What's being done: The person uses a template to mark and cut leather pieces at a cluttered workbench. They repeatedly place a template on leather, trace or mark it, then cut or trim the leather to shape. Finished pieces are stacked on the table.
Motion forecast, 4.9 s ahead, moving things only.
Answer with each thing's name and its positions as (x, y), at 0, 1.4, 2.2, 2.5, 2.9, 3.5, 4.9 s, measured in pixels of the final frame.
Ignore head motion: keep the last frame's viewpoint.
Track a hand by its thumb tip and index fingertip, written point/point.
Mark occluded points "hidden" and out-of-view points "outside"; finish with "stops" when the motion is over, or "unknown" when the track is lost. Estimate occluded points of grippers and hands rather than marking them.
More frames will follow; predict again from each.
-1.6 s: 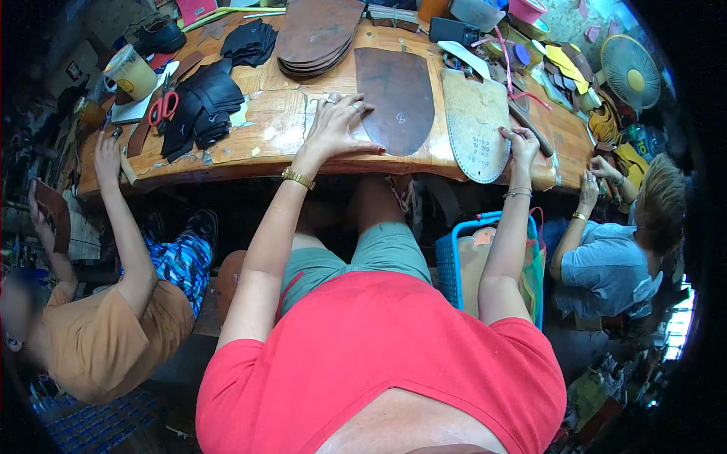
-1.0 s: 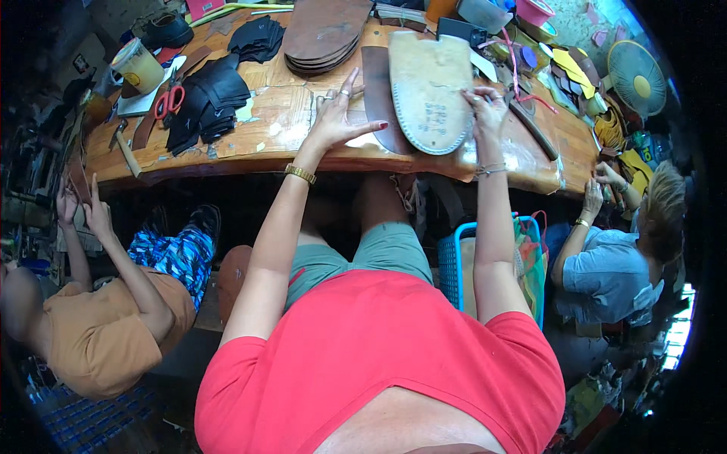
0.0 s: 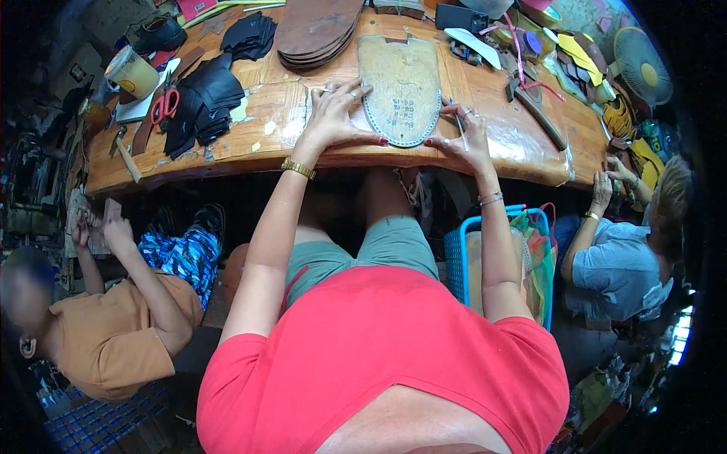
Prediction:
left hand: (378, 142)/(368, 89) (382, 137)/(365, 86) (383, 137)/(369, 86) (382, 138)/(369, 86) (382, 139)/(373, 89) (388, 120)/(375, 86) (386, 119)/(390, 74)

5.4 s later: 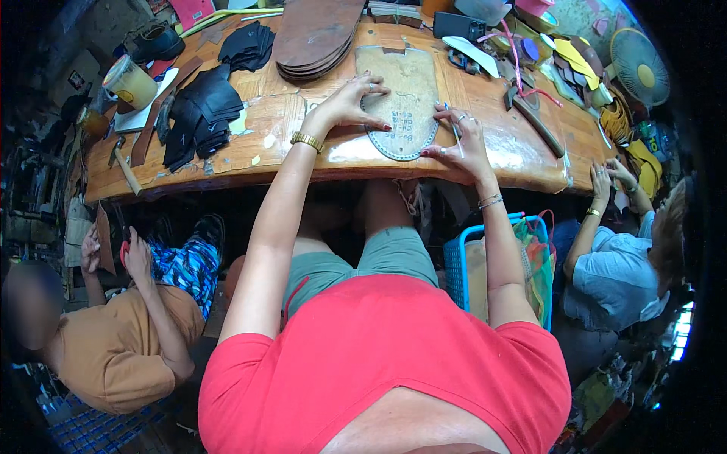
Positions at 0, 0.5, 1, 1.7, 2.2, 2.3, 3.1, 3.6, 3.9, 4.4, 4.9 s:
curved brown leather strip: (104, 238) (104, 238) (104, 238) (104, 238) (100, 231) (100, 231) (275, 112) (306, 111) (308, 113) (319, 119) (320, 119)
thin white marking pen: (454, 129) (473, 122) (495, 126) (492, 129) stops
left hand: (385, 129)/(389, 92) (385, 132)/(383, 87) (149, 203)/(144, 191) (96, 247)/(94, 242) (98, 237)/(97, 230) (101, 235)/(100, 227) (262, 99)/(260, 75) (301, 99)/(291, 81) (306, 100)/(291, 82) (307, 105)/(294, 85) (314, 106)/(299, 87)
right hand: (426, 150)/(441, 118) (449, 123)/(456, 104) (499, 115)/(487, 103) (488, 113)/(482, 105) stops

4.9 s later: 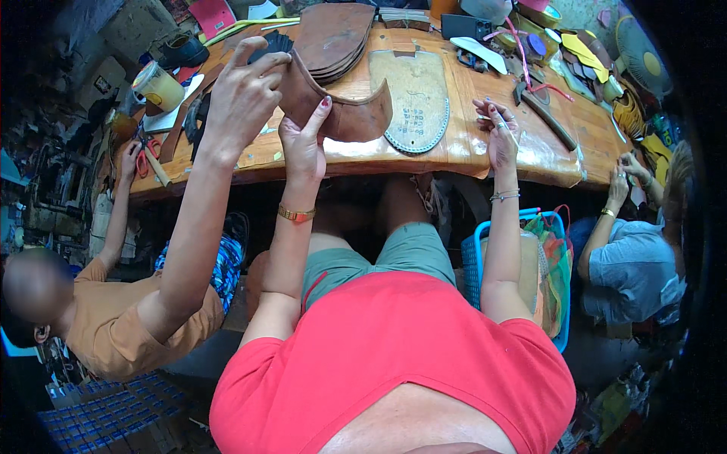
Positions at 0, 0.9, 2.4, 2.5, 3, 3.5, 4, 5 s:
curved brown leather strip: (335, 117) (328, 116) (335, 116) (341, 120) (355, 134) (364, 162) (374, 167) (367, 148)
thin white marking pen: (503, 126) (503, 126) (492, 132) (475, 133) (467, 130) (456, 127) (460, 119) hidden
left hand: (327, 104)/(314, 88) (323, 102)/(311, 91) (321, 105)/(311, 87) (327, 108)/(318, 88) (345, 127)/(339, 111) (345, 196)/(346, 181) (345, 173)/(345, 167) (340, 108)/(349, 104)
right hand: (491, 107)/(486, 101) (491, 107)/(485, 102) (470, 110)/(470, 104) (452, 111)/(450, 104) (427, 110)/(412, 97) (452, 157)/(450, 133) (443, 138)/(445, 119) (397, 105)/(403, 96)

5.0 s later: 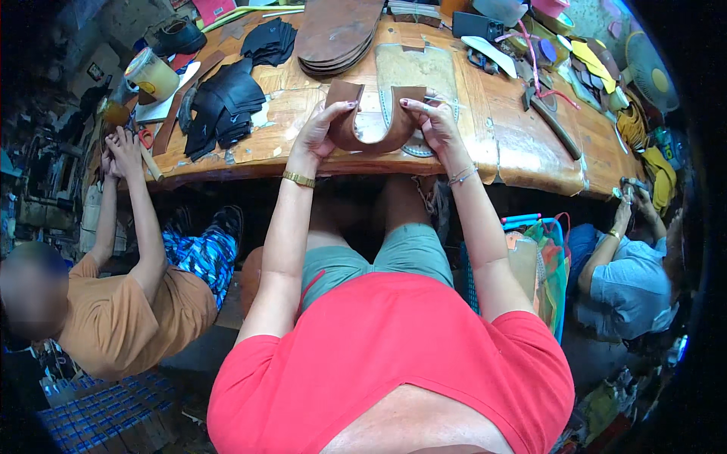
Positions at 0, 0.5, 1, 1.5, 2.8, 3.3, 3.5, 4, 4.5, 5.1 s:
curved brown leather strip: (373, 146) (373, 144) (377, 120) (376, 121) (361, 106) (364, 106) (362, 103) (354, 112) stops
thin white marking pen: hidden hidden (456, 99) (457, 101) (314, 114) (315, 110) (336, 116) (383, 124) (410, 107) (418, 79)
left hand: (347, 103)/(356, 99) (346, 101)/(351, 96) (331, 94)/(328, 83) (343, 102)/(332, 83) (309, 106)/(325, 104) (313, 102)/(329, 99) (322, 93)/(324, 97) (321, 93)/(316, 98) (322, 91)/(319, 91) (326, 91)/(325, 85)
right hand: (407, 103)/(413, 93) (408, 105)/(410, 92) (428, 91)/(437, 83) (428, 91)/(436, 84) (298, 114)/(312, 101) (296, 108)/(313, 94) (317, 115)/(333, 103) (360, 123)/(371, 115) (392, 104)/(398, 100) (398, 83)/(400, 55)

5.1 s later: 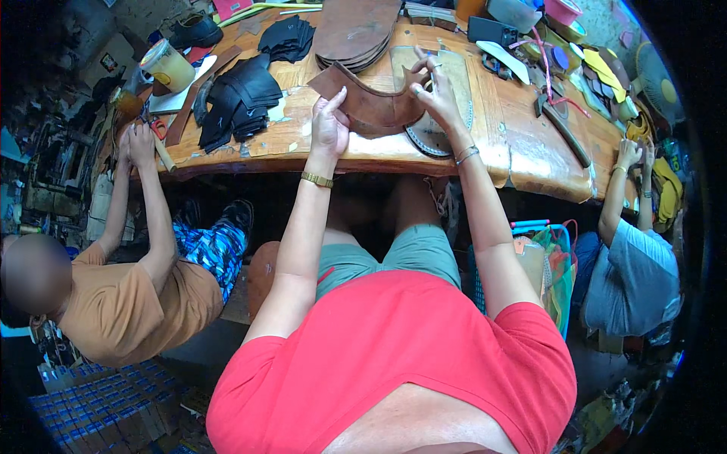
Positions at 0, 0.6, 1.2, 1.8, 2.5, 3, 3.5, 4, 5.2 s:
curved brown leather strip: (374, 112) (374, 114) (248, 133) (144, 207) (191, 130) stops
thin white marking pen: (434, 82) (438, 92) (442, 92) (495, 99) (489, 116) (486, 116) stops
left hand: (344, 89)/(342, 84) (355, 95)/(349, 79) (204, 125)/(209, 111) (121, 215)/(125, 203) (178, 149)/(166, 145) (410, 134)/(406, 87) (407, 144)/(408, 90) (406, 145)/(407, 87) unknown
right hand: (414, 85)/(417, 58) (419, 87)/(428, 53) (425, 77)/(428, 67) (476, 82)/(474, 84) (456, 127)/(469, 101) (455, 131)/(468, 103) (455, 133)/(469, 106) (455, 136)/(468, 107) (457, 151)/(464, 105)

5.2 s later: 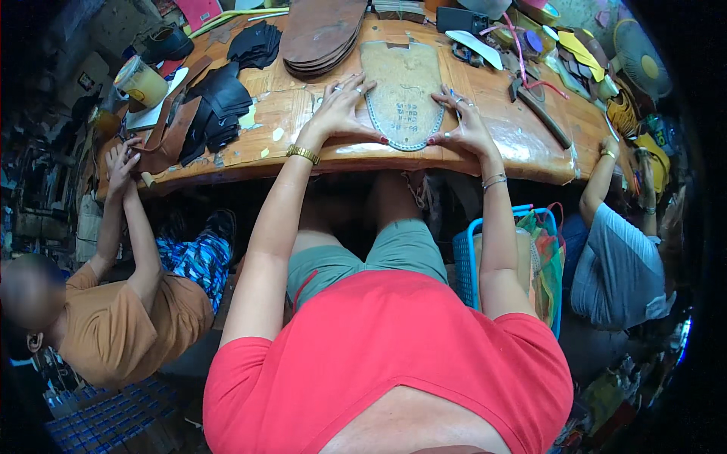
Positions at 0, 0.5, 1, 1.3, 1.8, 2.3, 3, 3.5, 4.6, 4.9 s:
thin white marking pen: (457, 110) (457, 110) (458, 109) (458, 109) (456, 111) (454, 109) (388, 33) (377, 27) (397, 28) (401, 29)
right hand: (431, 143)/(436, 96) (430, 144)/(436, 97) (431, 143)/(436, 96) (431, 144)/(436, 98) (431, 144)/(435, 97) (432, 138)/(434, 98) (381, 32)/(377, 34) (365, 36)/(369, 38) (389, 37)/(389, 37) (394, 41)/(395, 41)

